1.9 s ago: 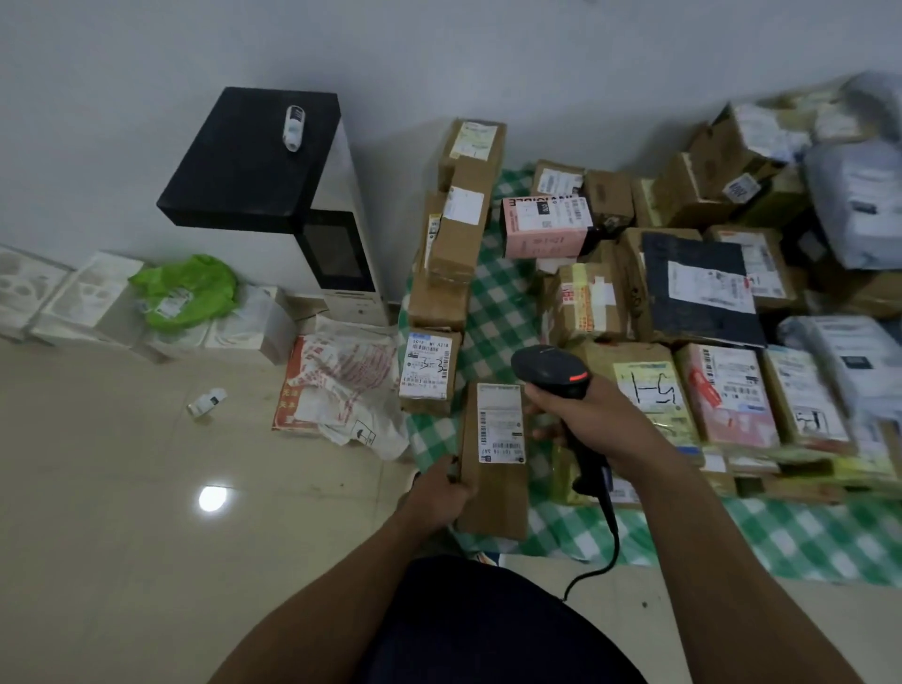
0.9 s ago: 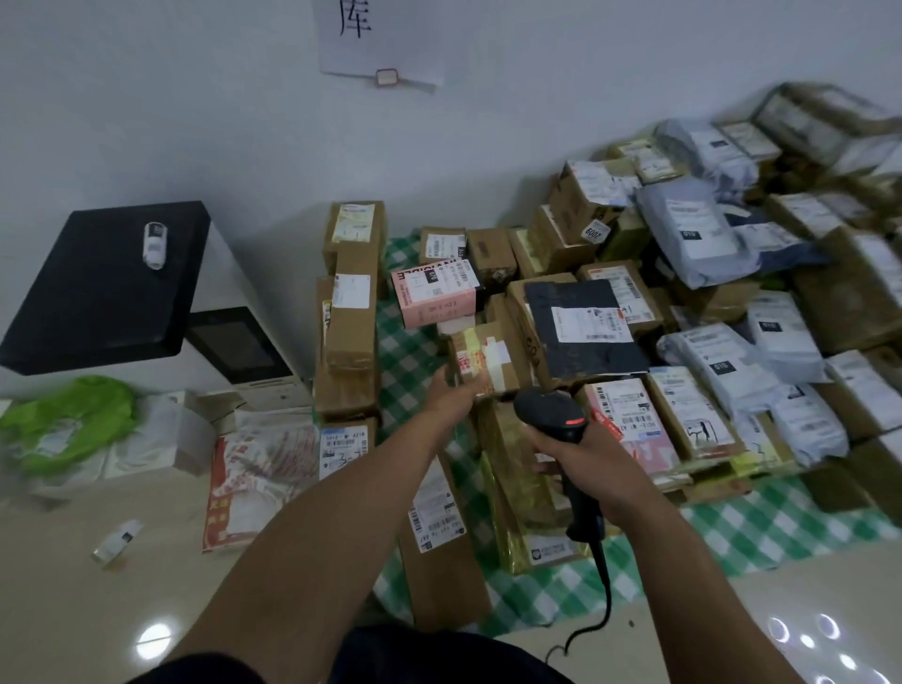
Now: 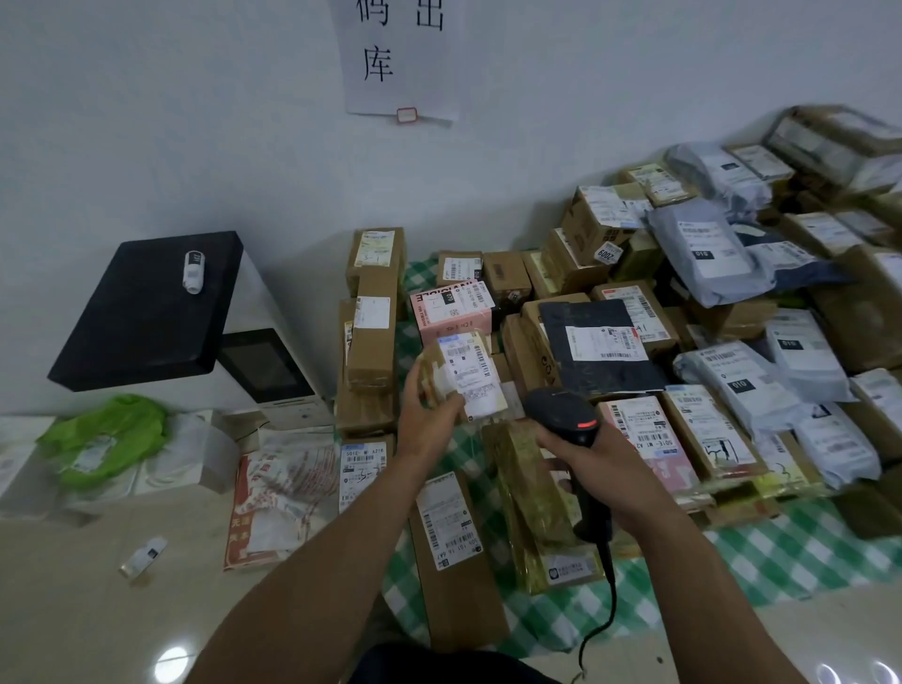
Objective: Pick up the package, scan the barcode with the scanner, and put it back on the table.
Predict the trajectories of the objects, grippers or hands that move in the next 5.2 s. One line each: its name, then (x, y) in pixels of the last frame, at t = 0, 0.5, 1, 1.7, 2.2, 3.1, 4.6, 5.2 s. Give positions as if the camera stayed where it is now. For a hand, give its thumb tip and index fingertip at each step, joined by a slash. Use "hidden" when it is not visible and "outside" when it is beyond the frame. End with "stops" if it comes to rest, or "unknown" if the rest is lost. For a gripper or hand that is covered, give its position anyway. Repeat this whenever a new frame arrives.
black corded barcode scanner: (568, 426) (528, 415) (524, 426) (504, 436) (497, 435) (494, 403) (553, 368) (543, 381)
small yellow-taped box with blue-marked label: (462, 375) (463, 417) (435, 401) (430, 396) (404, 415) (361, 449) stops
small pink box with white label: (452, 309) (452, 309) (452, 309) (452, 309) (452, 309) (452, 309) (473, 354) (456, 369)
left hand: (462, 397)/(423, 356) (468, 443)/(416, 385) (445, 424)/(393, 372) (439, 425)/(391, 374) (400, 433)/(379, 394) (414, 380)/(393, 352) (485, 372)/(438, 341) (463, 403)/(409, 339)
right hand: (535, 426)/(541, 410) (494, 421)/(499, 394) (492, 433)/(494, 416) (470, 452)/(471, 426) (465, 446)/(464, 421) (464, 410)/(465, 398) (514, 372)/(521, 361) (509, 384)/(514, 368)

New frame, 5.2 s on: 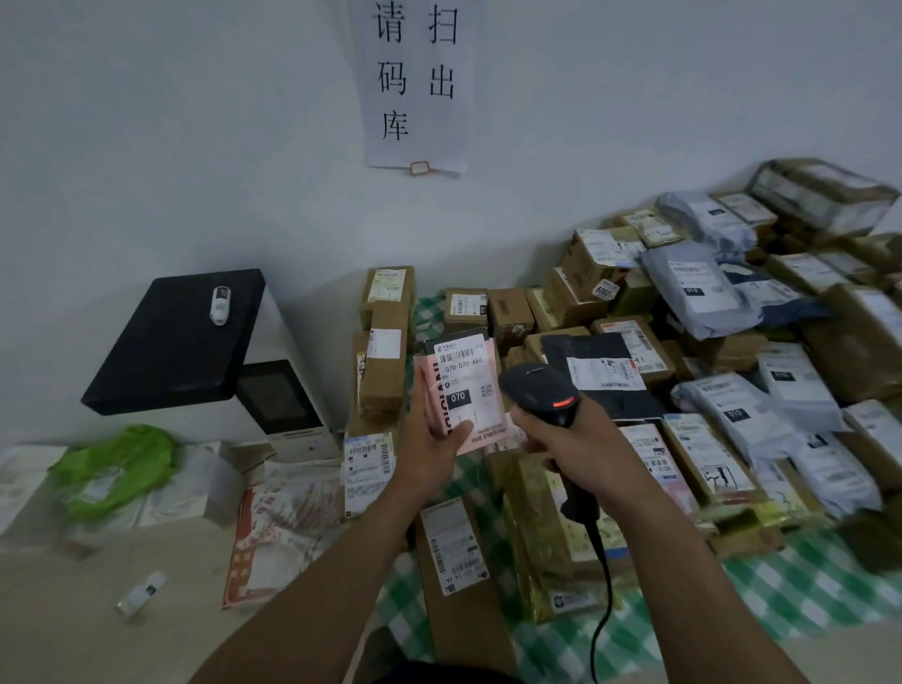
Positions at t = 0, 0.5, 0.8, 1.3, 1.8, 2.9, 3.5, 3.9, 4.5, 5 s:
black corded barcode scanner: (544, 402) (533, 405) (531, 404) (543, 422) (554, 438) (571, 475) (618, 493) (612, 453) (604, 424) (582, 447)
small pink box with white label: (464, 394) (461, 388) (459, 389) (455, 428) (445, 435) (435, 449) stops
yellow-taped box marked 5-1: (561, 516) (561, 516) (561, 516) (561, 516) (561, 516) (561, 516) (561, 508) (530, 472) (506, 412) (463, 366)
left hand: (470, 426)/(420, 365) (465, 426)/(429, 366) (462, 426)/(427, 364) (462, 457)/(429, 406) (476, 473)/(470, 436) (490, 575)/(469, 485) (565, 525)/(521, 472) (538, 512)/(480, 451) (499, 445)/(445, 382) (473, 400)/(411, 343)
right hand: (513, 405)/(518, 390) (505, 408)/(502, 404) (503, 409)/(501, 416) (514, 420)/(514, 417) (529, 442)/(530, 430) (542, 477)/(546, 464) (585, 489)/(592, 486) (577, 449)/(578, 453) (574, 424)/(579, 405) (549, 453)/(551, 450)

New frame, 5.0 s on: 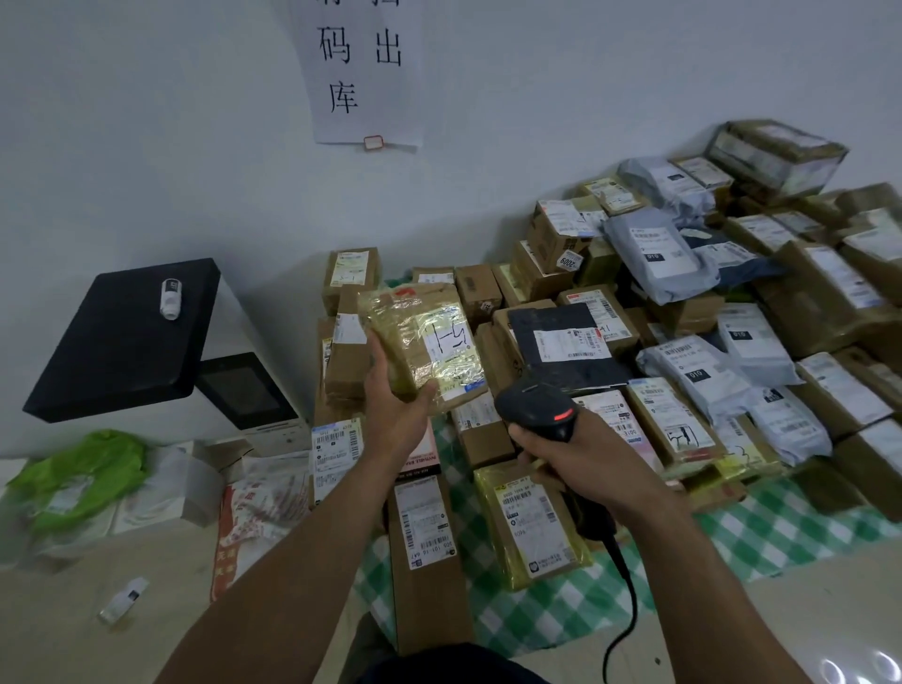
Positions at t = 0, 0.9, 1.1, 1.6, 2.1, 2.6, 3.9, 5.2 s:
black corded barcode scanner: (543, 417) (545, 423) (534, 435) (489, 466) (537, 465) (589, 491) (550, 472) (513, 431)
yellow-taped box marked 5-1: (426, 346) (434, 370) (459, 459) (439, 530) (448, 541) stops
oblong brown box with white label: (481, 422) (481, 422) (481, 422) (481, 422) (481, 422) (481, 422) (470, 404) (465, 386)
left hand: (437, 379)/(369, 325) (442, 407)/(371, 348) (460, 491)/(397, 428) (412, 547)/(402, 512) (503, 504)/(497, 482) (534, 517)/(485, 468) (480, 435)/(469, 421) (474, 419)/(466, 411)
right hand: (511, 426)/(513, 423) (512, 428)/(516, 409) (502, 443)/(507, 424) (458, 469)/(465, 449) (506, 469)/(514, 451) (555, 492)/(566, 479) (522, 473)/(529, 470) (489, 432)/(499, 418)

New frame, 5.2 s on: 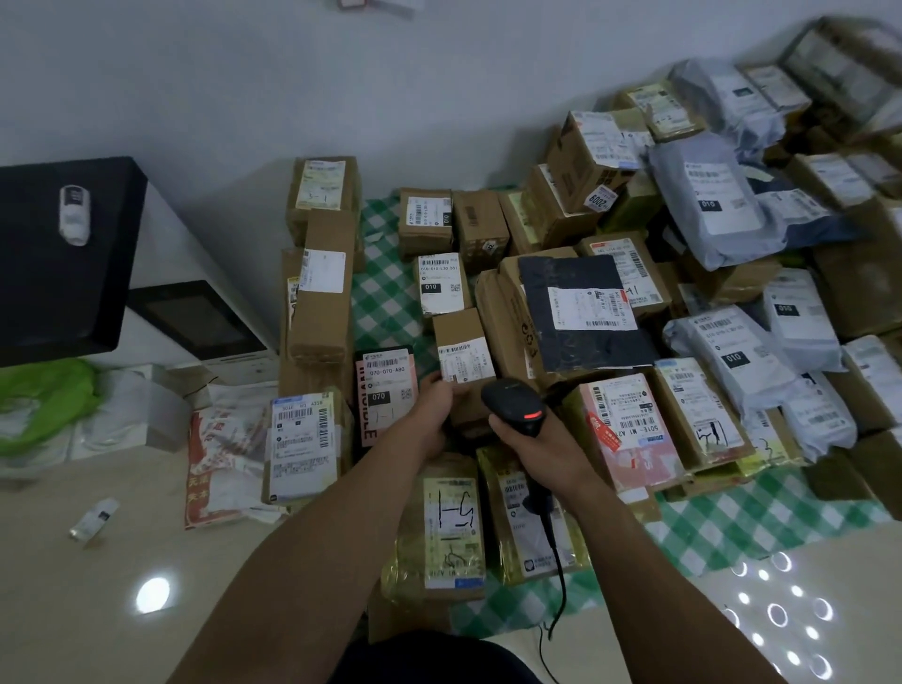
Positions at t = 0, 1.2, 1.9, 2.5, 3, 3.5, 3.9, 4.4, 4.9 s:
black corded barcode scanner: (517, 416) (560, 374) (542, 381) (517, 313) (504, 262) (502, 228) (497, 230) (531, 220) (555, 237)
oblong brown box with white label: (465, 364) (443, 334) (434, 341) (441, 310) (419, 264) (407, 250) (396, 272) (392, 277) (381, 282)
left hand: (469, 388)/(458, 374) (445, 368)/(403, 302) (443, 382)/(391, 316) (431, 353)/(413, 316) (458, 321)/(391, 286) (434, 293)/(371, 269) (415, 315)/(395, 278) (436, 281)/(396, 273) (462, 290)/(434, 281)
right hand: (489, 418)/(501, 395) (527, 371)/(514, 370) (511, 383)/(501, 380) (483, 310)/(486, 295) (480, 267)/(476, 256) (475, 233)/(476, 230) (474, 237)/(473, 233) (506, 222)/(503, 227) (531, 240)/(527, 240)

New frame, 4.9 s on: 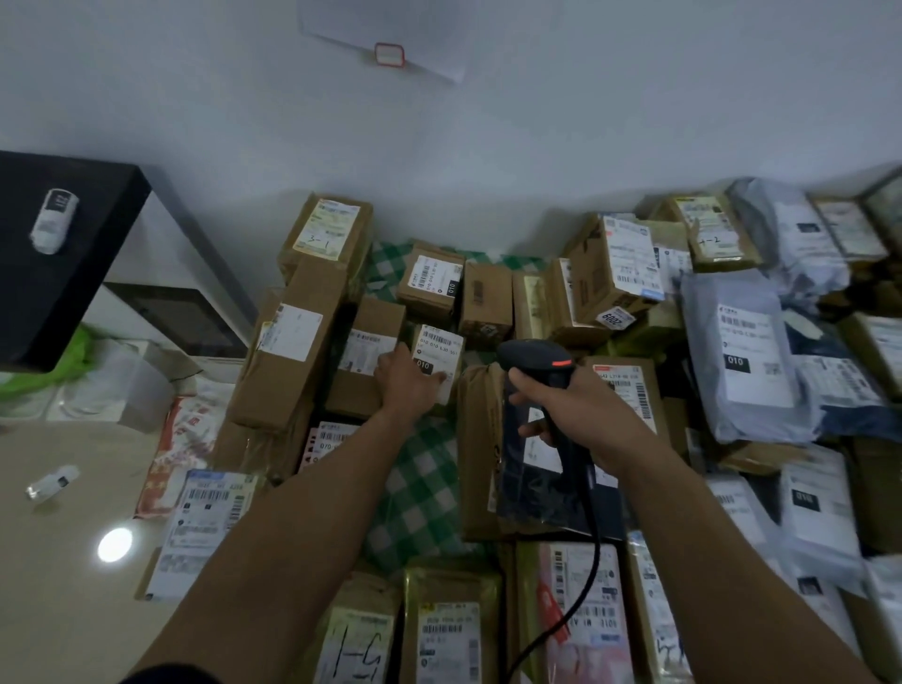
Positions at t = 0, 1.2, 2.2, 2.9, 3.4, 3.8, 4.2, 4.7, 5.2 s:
black corded barcode scanner: (541, 372) (525, 351) (490, 451) (482, 452) (443, 474) (457, 471) (474, 430) (516, 341) (519, 350)
small yellow-taped box with 010 label: (435, 364) (427, 349) (396, 400) (390, 408) (347, 476) (338, 473) (318, 479) (328, 483) (328, 483)
left hand: (445, 377)/(417, 358) (429, 372)/(375, 326) (413, 434)/(342, 351) (407, 439)/(332, 355) (342, 487)/(305, 435) (379, 476)/(364, 426) (372, 467)/(360, 421) (433, 303)/(428, 283) (455, 290)/(416, 272)
right hand: (512, 371)/(511, 363) (496, 352)/(498, 342) (446, 462)/(449, 445) (442, 461)/(442, 444) (407, 483)/(408, 471) (422, 477)/(421, 461) (443, 436)/(442, 433) (486, 341)/(491, 360) (497, 347)/(495, 361)

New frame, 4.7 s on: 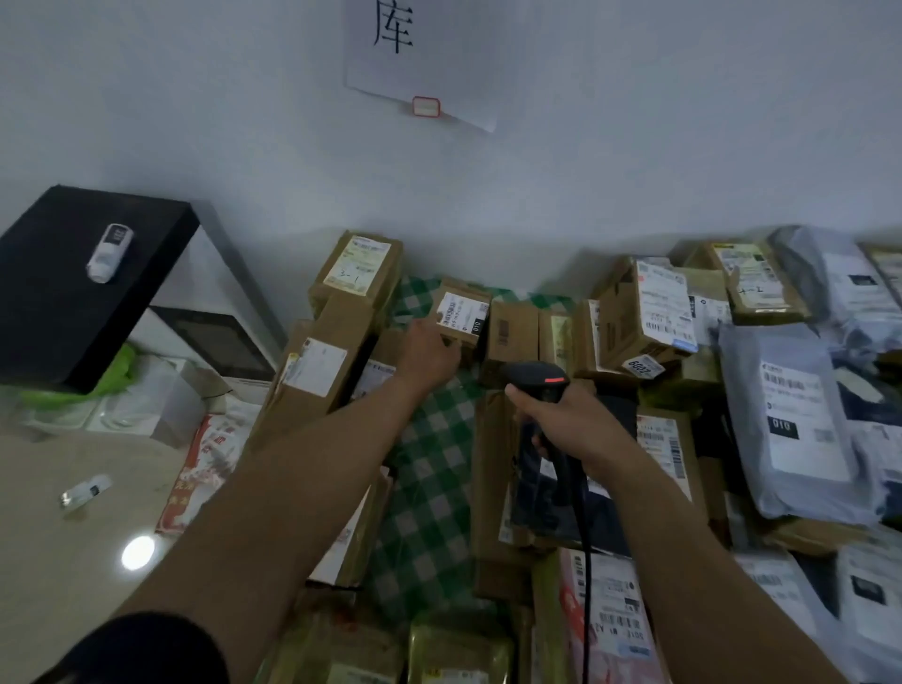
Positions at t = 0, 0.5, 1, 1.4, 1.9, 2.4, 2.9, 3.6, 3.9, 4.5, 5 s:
black corded barcode scanner: (540, 389) (543, 396) (551, 397) (609, 409) (819, 317) (693, 259) (600, 363) (520, 393) (515, 388) (549, 309) (541, 331)
small brown box with 010 label: (459, 315) (466, 316) (463, 308) (476, 278) (596, 366) (557, 371) (442, 323) (416, 312) (416, 311) (452, 258) (446, 311)
left hand: (457, 343)/(454, 321) (481, 329)/(444, 308) (467, 327)/(448, 298) (475, 300)/(458, 275) (590, 407)/(560, 348) (536, 469)/(505, 333) (418, 365)/(397, 278) (393, 308)/(381, 267) (396, 309)/(382, 270) (451, 264)/(428, 239) (459, 317)/(432, 279)
right hand: (508, 388)/(513, 407) (520, 392)/(518, 406) (528, 394)/(525, 405) (580, 402)/(574, 406) (739, 316)/(764, 289) (607, 325)/(634, 298) (547, 390)/(557, 351) (487, 432)/(488, 364) (486, 422)/(478, 366) (524, 321)/(528, 309) (522, 337)/(526, 336)

